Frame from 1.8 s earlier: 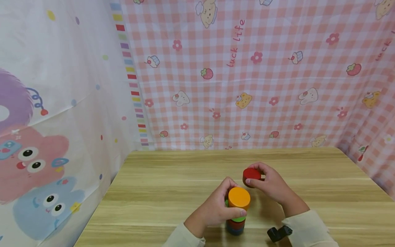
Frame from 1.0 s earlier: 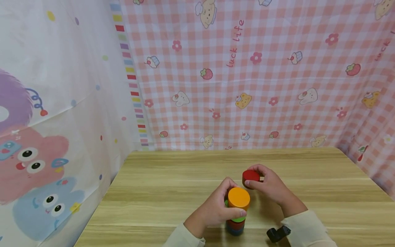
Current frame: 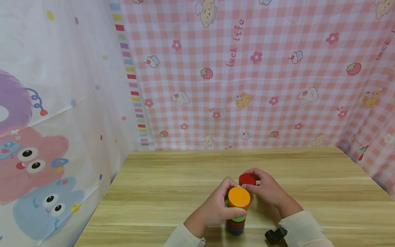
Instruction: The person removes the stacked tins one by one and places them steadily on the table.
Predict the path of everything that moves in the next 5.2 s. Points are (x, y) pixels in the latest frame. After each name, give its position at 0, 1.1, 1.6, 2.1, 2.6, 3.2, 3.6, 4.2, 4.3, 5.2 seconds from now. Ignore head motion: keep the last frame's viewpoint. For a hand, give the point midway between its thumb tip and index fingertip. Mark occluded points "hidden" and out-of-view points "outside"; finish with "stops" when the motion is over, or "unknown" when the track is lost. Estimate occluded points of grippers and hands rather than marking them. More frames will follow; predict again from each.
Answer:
right hand: (240, 177) (238, 180) (238, 181) (238, 183) (239, 183) (240, 178) (242, 166) (239, 164) (238, 165) (232, 177)

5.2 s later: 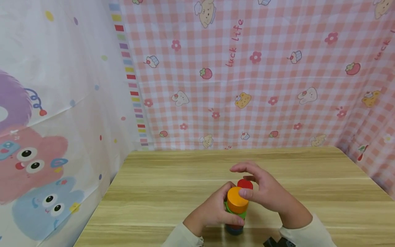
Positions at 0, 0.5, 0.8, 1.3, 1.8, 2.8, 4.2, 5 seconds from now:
orange round tin: (238, 199) (238, 199) (238, 199) (238, 198) (238, 198) (239, 197) (244, 191) (250, 185)
right hand: (231, 177) (229, 185) (230, 188) (229, 192) (230, 195) (233, 195) (236, 189) (242, 183)

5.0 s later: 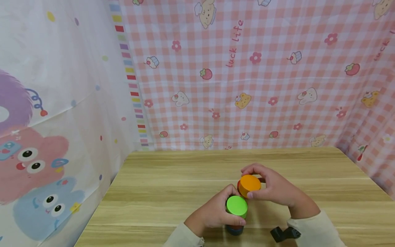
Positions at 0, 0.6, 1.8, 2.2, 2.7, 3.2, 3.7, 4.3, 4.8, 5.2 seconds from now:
orange round tin: (250, 185) (254, 182) (258, 180) (259, 179) (261, 179) (262, 180) (264, 181) (265, 181) stops
right hand: (242, 183) (245, 178) (249, 177) (251, 176) (252, 176) (253, 177) (254, 177) (256, 178) (257, 180) (257, 181)

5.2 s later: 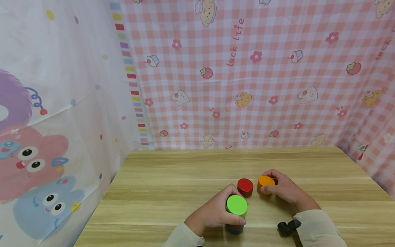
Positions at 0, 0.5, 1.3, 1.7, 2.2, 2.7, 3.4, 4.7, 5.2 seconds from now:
right hand: (257, 180) (257, 182) (257, 183) (257, 182) (258, 171) (258, 159) (243, 172) (235, 200) (235, 202)

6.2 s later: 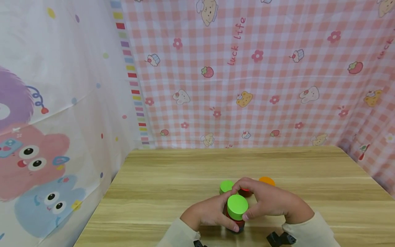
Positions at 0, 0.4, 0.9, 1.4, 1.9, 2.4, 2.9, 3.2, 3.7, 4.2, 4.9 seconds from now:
green round tin: (238, 206) (238, 206) (241, 201) (245, 196) (251, 190) (257, 185) (262, 182) (265, 180) (269, 177) (275, 176) (282, 177)
right hand: (234, 202) (234, 201) (238, 197) (242, 192) (247, 187) (253, 182) (256, 179) (259, 177) (264, 174) (268, 173) (275, 173)

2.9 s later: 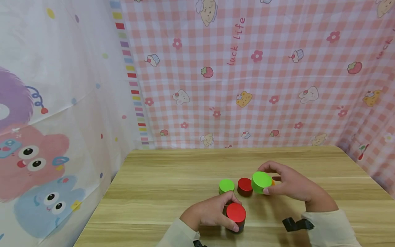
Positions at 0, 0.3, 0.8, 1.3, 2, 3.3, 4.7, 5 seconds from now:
green round tin: (262, 182) (265, 180) (269, 177) (275, 176) (281, 177) (285, 183) stops
right hand: (256, 179) (259, 177) (263, 174) (267, 173) (275, 173) (279, 179) (293, 171) (306, 169)

